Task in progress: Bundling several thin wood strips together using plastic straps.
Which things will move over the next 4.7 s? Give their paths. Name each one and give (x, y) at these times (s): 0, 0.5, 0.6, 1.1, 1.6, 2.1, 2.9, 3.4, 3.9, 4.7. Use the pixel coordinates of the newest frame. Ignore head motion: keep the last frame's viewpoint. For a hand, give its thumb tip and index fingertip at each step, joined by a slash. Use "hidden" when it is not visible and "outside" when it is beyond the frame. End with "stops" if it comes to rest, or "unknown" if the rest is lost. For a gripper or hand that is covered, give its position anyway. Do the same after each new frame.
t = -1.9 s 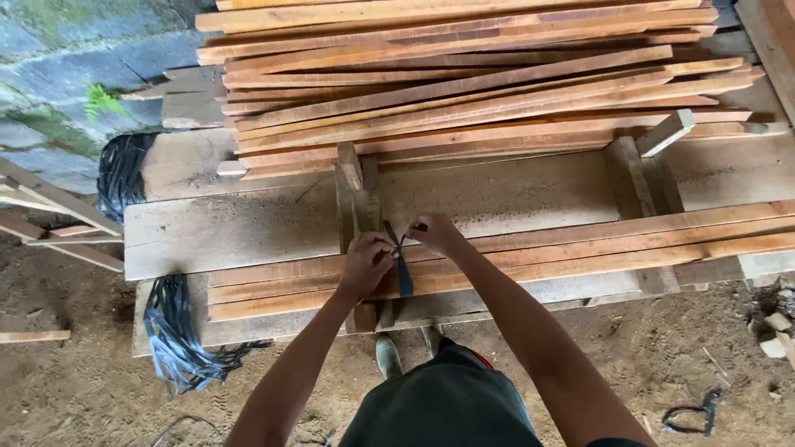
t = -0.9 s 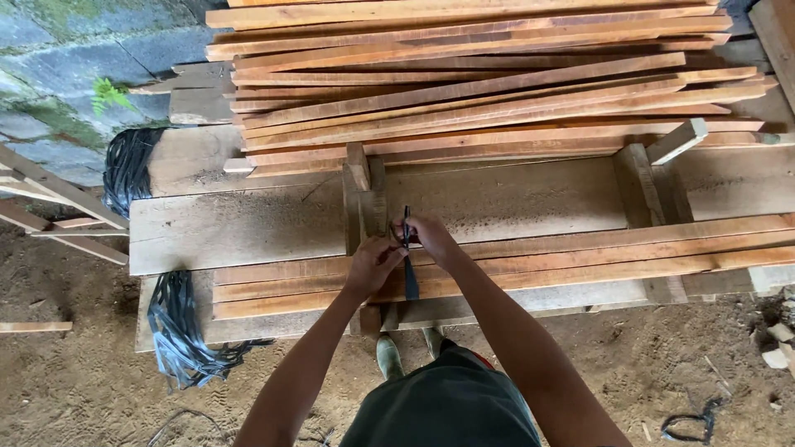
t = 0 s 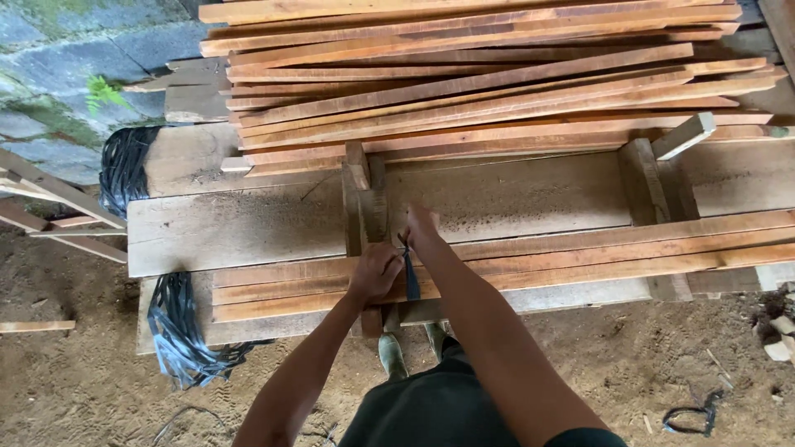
bundle of thin wood strips: (524, 263) (524, 263) (524, 263) (523, 274) (531, 274) (524, 268) (514, 273) (509, 266) stops
dark blue plastic strap: hidden hidden hidden hidden hidden hidden hidden hidden (207, 307) (181, 343)
left hand: (400, 255)/(396, 263) (379, 256)/(390, 248) (366, 255)/(376, 250) (348, 285)/(335, 258) (353, 285)/(341, 256) (347, 297)/(332, 267) (279, 339)/(286, 299) (188, 305)/(187, 304) (190, 300)/(190, 302) (170, 339)/(185, 337)
right hand: (413, 206)/(408, 217) (425, 202)/(427, 216) (433, 218)/(439, 230) (417, 266)/(428, 259) (423, 264)/(438, 266) (422, 278)/(446, 253) (346, 297)/(356, 275) (349, 300)/(370, 292) (346, 301)/(363, 287) (345, 300)/(369, 290)

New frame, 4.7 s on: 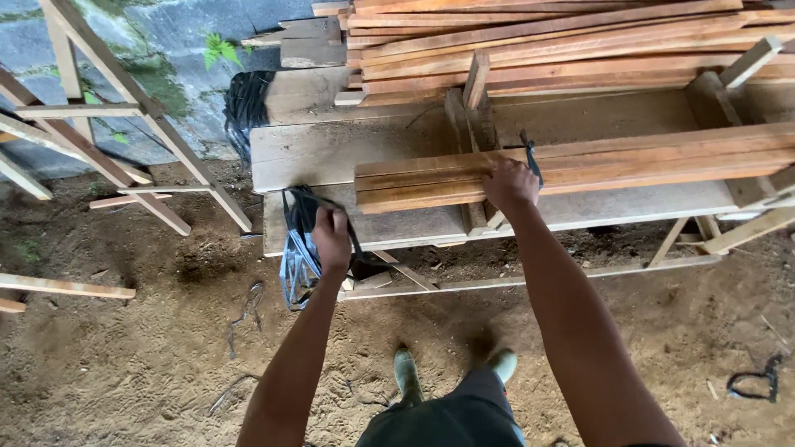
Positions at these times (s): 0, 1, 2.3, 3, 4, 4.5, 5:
bundle of thin wood strips: (602, 165) (628, 171) stops
dark blue plastic strap: (340, 216) (517, 220) (656, 151) (655, 116) (717, 94) (700, 96) (748, 98)
left hand: (334, 211)/(342, 213) (522, 233)/(516, 231) (664, 145)/(661, 154) (632, 94)/(630, 106) (695, 81)/(694, 88) (664, 90)/(662, 96) (733, 94)/(733, 98)
right hand: (483, 179)/(498, 175) (555, 237)/(543, 238) (710, 184)/(706, 200) (740, 161)/(722, 166) outside outside (792, 99)/(784, 86)

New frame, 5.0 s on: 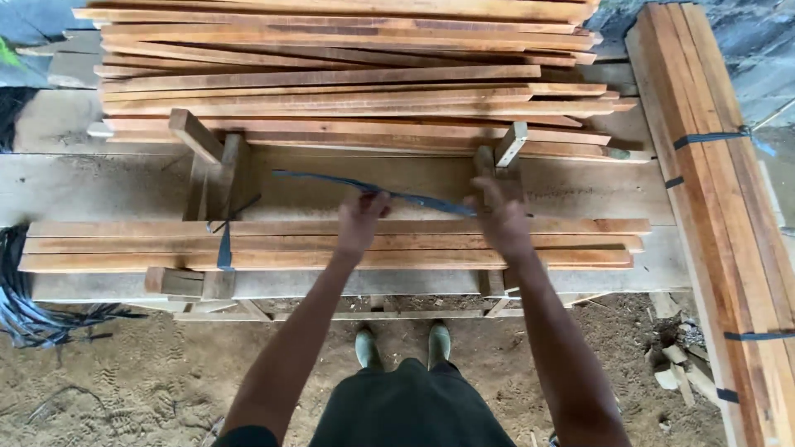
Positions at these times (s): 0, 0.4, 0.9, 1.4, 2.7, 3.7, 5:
dark blue plastic strap: (404, 197) (436, 206) (474, 200) (469, 204) (475, 232) (480, 271) (468, 242)
left hand: (389, 192)/(384, 197) (426, 211)/(422, 209) (426, 231)/(420, 220) (440, 308)/(446, 305) (455, 292)/(453, 289) (491, 358)/(480, 350) (443, 192)/(448, 200)
right hand: (470, 198)/(470, 180) (446, 213)/(441, 205) (481, 198)/(474, 194) (484, 198)/(471, 198) (480, 225)/(488, 221) (487, 280)/(491, 269) (481, 212)/(475, 206)

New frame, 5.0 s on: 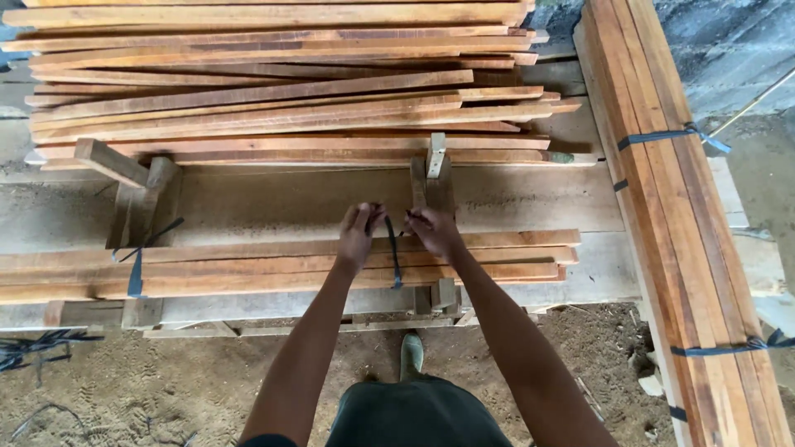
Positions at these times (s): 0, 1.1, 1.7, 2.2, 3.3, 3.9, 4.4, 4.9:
left hand: (365, 202)/(372, 211) (384, 219)/(376, 213) (390, 217)/(386, 216) (399, 219)/(392, 213) (394, 215)/(381, 248) (396, 222)/(388, 224) (394, 220)/(393, 227) (401, 222)/(396, 237)
right hand: (410, 222)/(407, 214) (392, 203)/(390, 210) (403, 217)/(401, 209) (399, 215)/(399, 218) (408, 224)/(406, 213) (414, 212)/(419, 214) (410, 215)/(412, 216) (425, 197)/(425, 203)

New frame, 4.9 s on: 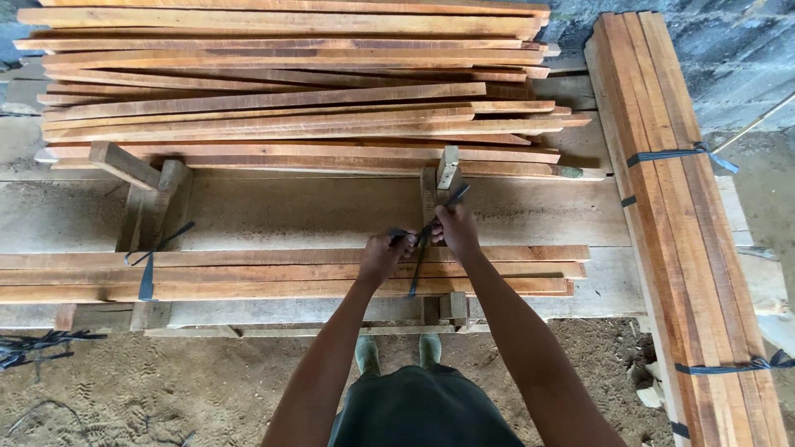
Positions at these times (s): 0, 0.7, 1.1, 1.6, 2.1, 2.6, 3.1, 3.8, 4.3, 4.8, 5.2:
dark blue plastic strap: (420, 255) (412, 255) (416, 254) (421, 254) (415, 254) (413, 255) (414, 254) (408, 248) (393, 248) (401, 254) (392, 249)
left hand: (416, 231)/(410, 246) (411, 230)/(406, 242) (406, 235)/(407, 244) (416, 242)/(414, 230) (415, 229)/(409, 244) (407, 253)/(402, 259) (399, 240)/(402, 257) (408, 254)/(411, 283) (390, 254)/(396, 275) (395, 248)/(400, 271) (391, 237)/(388, 253)
right hand: (439, 207)/(438, 212) (425, 225)/(427, 223) (428, 217)/(428, 218) (421, 228)/(422, 226) (420, 237)/(419, 230) (419, 226)/(425, 231) (416, 216)/(421, 225) (410, 197)/(414, 213) (388, 204)/(397, 216) (378, 207)/(388, 218) (389, 196)/(393, 211)

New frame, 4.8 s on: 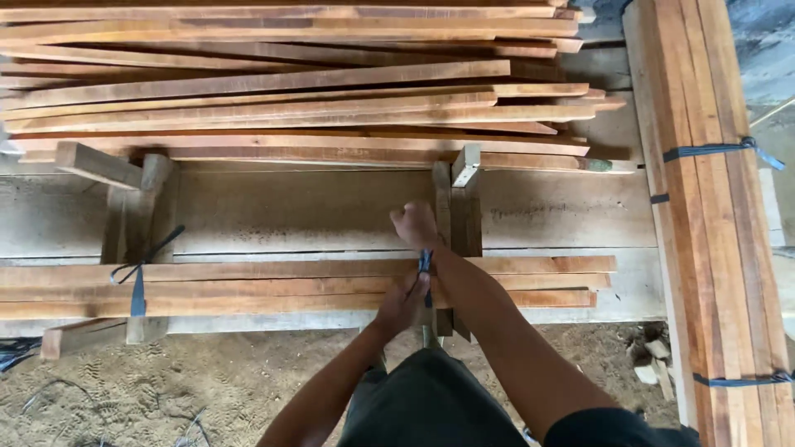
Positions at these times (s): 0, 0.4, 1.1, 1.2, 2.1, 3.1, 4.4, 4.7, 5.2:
left hand: (421, 267)/(426, 289) (417, 255)/(415, 272) (420, 272)/(422, 294) (416, 268)/(419, 289) (411, 260)/(416, 288) (415, 262)/(418, 292) (410, 259)/(414, 285) (417, 257)/(419, 284) (419, 249)/(414, 277)
right hand: (396, 211)/(407, 222) (409, 200)/(413, 217) (403, 211)/(411, 223) (404, 209)/(412, 221) (398, 207)/(408, 219) (400, 204)/(411, 220) (396, 203)/(407, 217) (394, 205)/(405, 219) (435, 192)/(442, 214)

